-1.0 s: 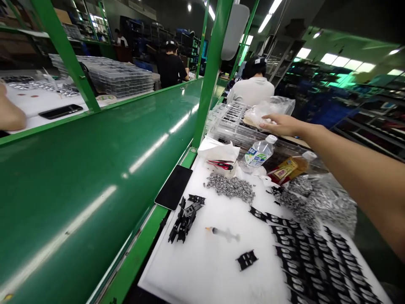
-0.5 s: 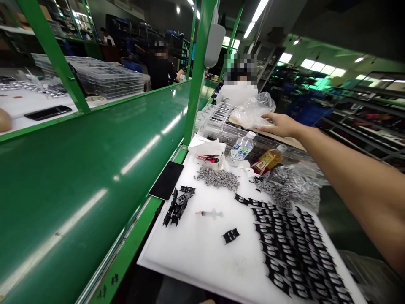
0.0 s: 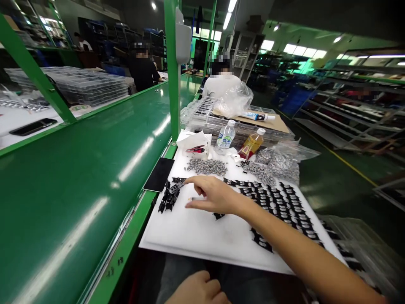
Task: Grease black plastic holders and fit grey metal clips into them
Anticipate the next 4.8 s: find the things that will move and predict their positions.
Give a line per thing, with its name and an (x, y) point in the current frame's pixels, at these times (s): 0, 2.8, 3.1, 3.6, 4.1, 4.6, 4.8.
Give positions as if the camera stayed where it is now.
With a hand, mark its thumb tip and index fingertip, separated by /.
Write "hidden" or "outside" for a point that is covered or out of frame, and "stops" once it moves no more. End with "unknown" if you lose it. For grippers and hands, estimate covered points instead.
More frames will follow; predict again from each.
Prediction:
grease syringe with orange tip: (197, 199) (308, 270) (257, 246) (292, 240) (264, 235) (259, 237) (259, 237)
black plastic holder: (219, 215) (219, 215) (220, 222) (221, 237) (223, 241) stops
left hand: (234, 300)/outside (192, 216)/(197, 204) (214, 229)/(227, 219) (223, 251)/(219, 229) (223, 250)/(219, 235) stops
right hand: (186, 208)/(185, 187) (298, 264)/(307, 264) (252, 247)/(250, 239) (281, 233)/(277, 230) (268, 212)/(261, 235) (257, 212)/(256, 237) (255, 211)/(256, 238)

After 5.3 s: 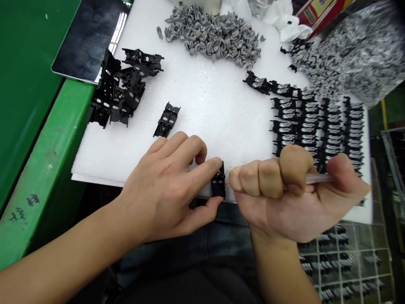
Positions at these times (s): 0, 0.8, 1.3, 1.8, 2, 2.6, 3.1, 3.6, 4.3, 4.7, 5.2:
grease syringe with orange tip: (282, 180) (283, 185) (284, 187) (287, 189) (287, 190) (289, 191) (288, 194) (288, 194) (276, 182) (277, 186) (279, 187)
right hand: (360, 153)/(299, 190) (363, 150)/(299, 195) (368, 157)/(302, 200) (368, 158)/(302, 206) (378, 161)/(304, 208) (385, 181)/(307, 209) (378, 192)/(304, 213) unknown

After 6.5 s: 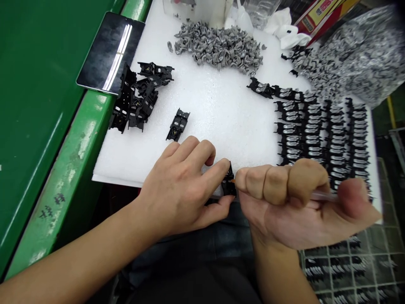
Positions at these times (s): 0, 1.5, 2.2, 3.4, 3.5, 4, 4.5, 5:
grease syringe with orange tip: (288, 190) (179, 73) stops
black plastic holder: (228, 181) (222, 183) (220, 182) (225, 181) stops
small grey metal clip: hidden hidden (242, 89) (231, 185) (230, 184) (229, 182) hidden hidden
left hand: (228, 195)/(220, 171) (219, 201)/(213, 177) (219, 199)/(214, 175) (224, 197)/(221, 172) (225, 196)/(221, 171) (226, 197)/(222, 170) (220, 190)/(223, 166) (219, 190)/(223, 166)
right hand: (361, 176)/(302, 206) outside/(191, 1) (252, 88)/(240, 93) (243, 186)/(234, 191) (241, 184)/(232, 189) (237, 184)/(233, 192) (333, 72)/(330, 74) (330, 69)/(328, 76)

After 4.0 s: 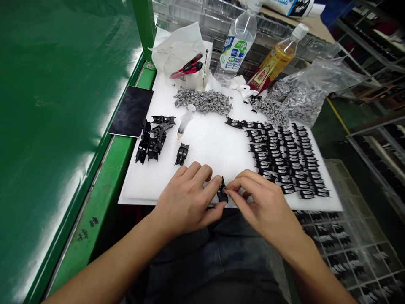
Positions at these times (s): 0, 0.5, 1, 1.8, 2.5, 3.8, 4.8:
small grey metal clip: hidden hidden (273, 111) (233, 187) (225, 193) hidden hidden
left hand: (224, 202)/(219, 182) (219, 197)/(219, 179) (219, 197)/(219, 179) (224, 201)/(219, 182) (223, 201)/(220, 182) (214, 200)/(222, 194) (213, 198)/(222, 193)
right hand: (230, 190)/(229, 197) (277, 111)/(276, 112) (275, 110)/(275, 113) (239, 186)/(236, 190) (235, 196)/(228, 192) (231, 197)/(225, 187) (231, 194)/(229, 178)

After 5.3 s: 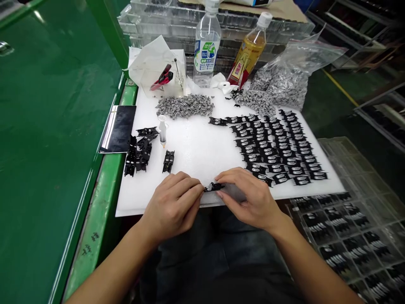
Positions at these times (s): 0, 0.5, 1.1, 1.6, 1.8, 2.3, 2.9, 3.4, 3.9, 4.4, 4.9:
grease syringe with orange tip: (163, 132) (163, 132) (163, 132) (249, 167) (249, 186) (253, 189) (246, 173) (241, 172) (239, 175) stops
black plastic holder: (214, 187) (219, 167) (218, 146) (218, 132) stops
black plastic holder: (168, 161) (168, 161) (177, 160) (198, 174) (205, 183) (204, 182) (208, 185) stops
left hand: (199, 196)/(207, 191) (197, 197)/(207, 185) (195, 190)/(196, 172) (195, 186)/(195, 172) (187, 187)/(199, 170) (213, 195)/(199, 173) (214, 199)/(204, 175) (211, 197)/(205, 176) stops
right hand: (221, 192)/(217, 183) (230, 170)/(226, 164) (181, 137)/(178, 119) (236, 164)/(237, 168) (241, 188)/(240, 190) (249, 194)/(246, 193) (285, 141)/(257, 170) (259, 150)/(248, 177) (257, 152)/(247, 180) (261, 154)/(249, 181) (263, 156)/(250, 182)

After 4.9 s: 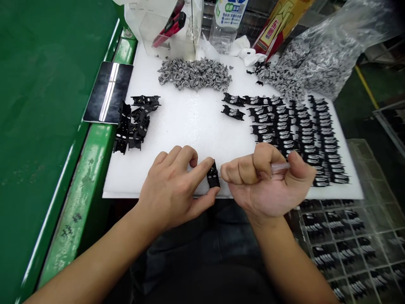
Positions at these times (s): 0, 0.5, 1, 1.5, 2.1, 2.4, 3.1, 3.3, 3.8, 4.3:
right hand: (302, 147)/(272, 179) (302, 150)/(268, 184) (306, 152)/(274, 181) (306, 155)/(274, 184) (294, 150)/(267, 180) (296, 151)/(268, 181) (296, 154)/(269, 183) (298, 156)/(269, 185) (300, 158)/(269, 186) (296, 158)/(270, 187)

